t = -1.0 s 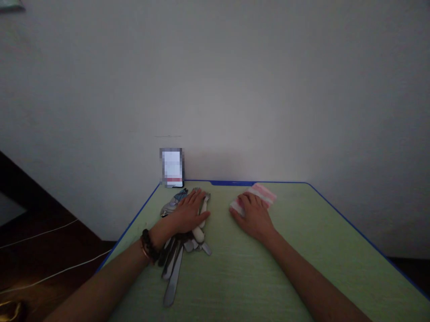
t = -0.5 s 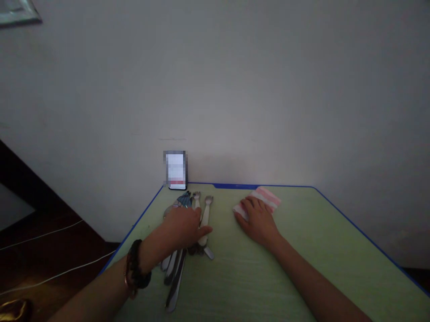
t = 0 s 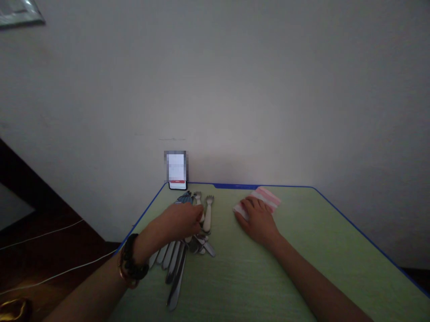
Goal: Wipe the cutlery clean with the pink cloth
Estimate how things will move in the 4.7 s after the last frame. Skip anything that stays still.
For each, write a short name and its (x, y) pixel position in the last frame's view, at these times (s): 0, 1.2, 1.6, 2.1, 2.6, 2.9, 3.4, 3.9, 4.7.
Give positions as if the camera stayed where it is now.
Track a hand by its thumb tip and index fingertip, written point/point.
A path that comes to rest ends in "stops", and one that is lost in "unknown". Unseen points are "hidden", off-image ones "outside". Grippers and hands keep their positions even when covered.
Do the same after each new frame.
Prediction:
pink and white striped cloth: (262, 199) (236, 203) (247, 203) (235, 208) (236, 206) (238, 208) (240, 210) (247, 209) (259, 176)
white-handled fork: (199, 225) (230, 214) (227, 205) (226, 222) (225, 221) (225, 216) (225, 219) (226, 204) (242, 175)
left hand: (197, 221)/(198, 220) (225, 222)/(226, 211) (223, 215)/(224, 209) (226, 229)/(226, 221) (227, 227)/(223, 222) (225, 221)/(223, 218) (226, 224)/(224, 219) (223, 213)/(221, 212) (239, 182)/(235, 192)
right hand: (238, 211)/(241, 204) (249, 196)/(242, 196) (264, 192)/(243, 192) (239, 205)/(236, 200) (240, 201)/(238, 199) (244, 197)/(239, 197) (241, 198)/(239, 197) (247, 198)/(245, 200) (261, 161)/(256, 165)

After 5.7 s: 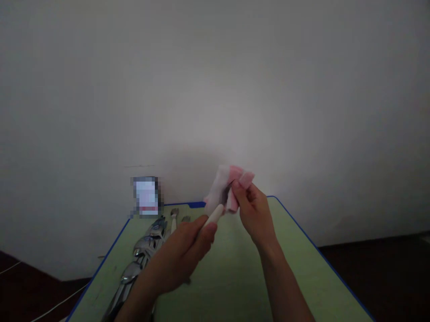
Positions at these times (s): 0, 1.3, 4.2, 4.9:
pink and white striped cloth: (228, 188) (241, 187) (221, 211) (247, 194)
white-handled fork: (217, 213) (214, 205) (199, 241) (206, 224)
left hand: (216, 224)/(211, 245) (211, 223)/(204, 250) (195, 251)/(178, 285) (194, 235)/(179, 272)
right hand: (233, 181)/(229, 189) (247, 172)/(229, 166) (218, 219)/(214, 185) (255, 174)/(242, 163)

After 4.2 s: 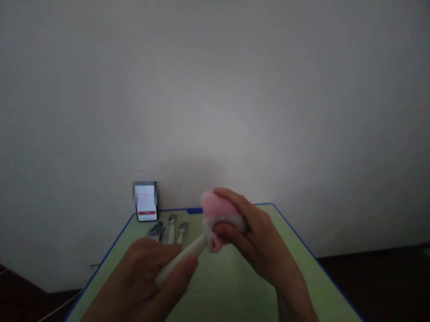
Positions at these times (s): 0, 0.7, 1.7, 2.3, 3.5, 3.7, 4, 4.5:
pink and white striped cloth: (220, 216) (245, 201) (233, 205) (229, 192) (235, 205) (233, 192) (233, 193) (236, 192)
white-handled fork: (199, 245) (205, 229) (212, 225) (214, 214) (210, 231) (212, 222) (211, 219) hidden
left hand: (195, 254)/(178, 288) (195, 239)/(179, 276) (207, 236)/(194, 259) (212, 227)/(202, 254) (207, 237)/(194, 265) (211, 232)/(202, 260) (209, 226)/(201, 251) unknown
right hand: (217, 224)/(214, 191) (252, 182)/(240, 171) (225, 190)/(221, 204) (240, 185)/(221, 177) (228, 206)/(222, 207) (232, 191)/(219, 194) (235, 188)/(220, 187) (245, 183)/(228, 178)

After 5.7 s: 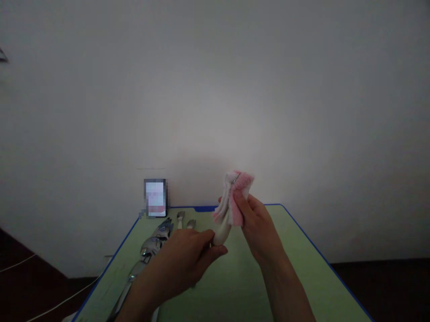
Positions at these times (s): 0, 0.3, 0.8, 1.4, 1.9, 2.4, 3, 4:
pink and white striped cloth: (234, 197) (242, 196) (221, 204) (229, 202) (213, 226) (214, 231) (216, 237) (221, 241)
white-handled fork: (226, 219) (235, 214) (217, 200) (227, 204) (210, 225) (208, 229) (206, 235) (213, 238)
left hand: (222, 244)/(211, 253) (220, 239)/(208, 245) (214, 235)/(210, 246) (214, 232)/(206, 244) (198, 215)/(191, 232) (203, 226)/(197, 241) (200, 228)/(191, 246) (209, 229)/(199, 248)
right hand: (236, 188)/(222, 197) (242, 190)/(228, 198) (225, 192)/(208, 200) (225, 193)/(217, 202) (211, 232)/(206, 241) (206, 237)/(209, 240) (209, 245)/(217, 250) (207, 253)/(211, 252)

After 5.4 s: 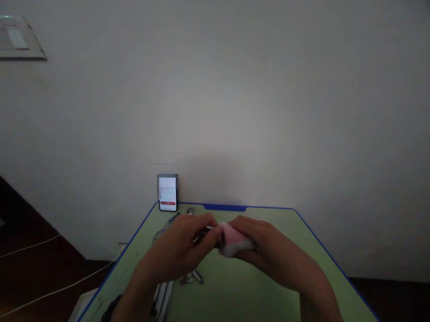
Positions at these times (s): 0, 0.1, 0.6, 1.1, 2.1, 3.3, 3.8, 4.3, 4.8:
pink and white striped cloth: (234, 240) (239, 240) (239, 242) (244, 250) (247, 249) (240, 250) (252, 248) (243, 248) (226, 232)
white-handled fork: (226, 238) (227, 237) (233, 239) (237, 246) (237, 245) (233, 248) (222, 242) (222, 242) (221, 232)
left hand: (218, 228)/(213, 242) (215, 226)/(209, 241) (225, 233)/(225, 237) (220, 248)/(225, 225) (218, 249)/(223, 234) (229, 244)/(214, 249) (211, 235)/(197, 245) (213, 231)/(197, 244) (218, 229)/(206, 242)
right hand: (226, 252)/(226, 241) (232, 252)/(231, 241) (231, 249)/(235, 249) (230, 270)/(230, 263) (248, 264)/(245, 262) (237, 264)/(238, 263) (244, 266)/(244, 257) (239, 262)/(240, 254) (217, 243)/(217, 219)

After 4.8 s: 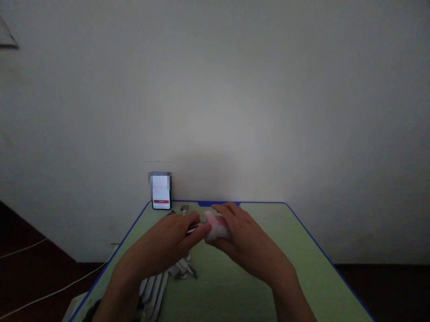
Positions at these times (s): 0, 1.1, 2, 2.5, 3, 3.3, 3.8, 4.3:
pink and white striped cloth: (218, 227) (244, 241) (249, 245) (239, 246) (238, 239) (237, 244) (245, 240) (238, 241)
white-handled fork: (212, 227) (217, 238) (219, 238) (224, 240) (221, 235) (222, 242) (227, 233) (230, 234)
left hand: (209, 224)/(198, 237) (203, 227)/(192, 246) (212, 229)/(197, 243) (220, 233)/(207, 247) (218, 221)/(202, 240) (219, 225)/(201, 244) (208, 218)/(204, 230) (216, 226)/(202, 239)
right hand: (209, 238)/(209, 215) (234, 257)/(229, 241) (237, 257)/(243, 256) (230, 261)/(239, 257) (230, 252)/(239, 251) (228, 257)/(237, 254) (234, 247)/(240, 249) (225, 255)/(232, 253)

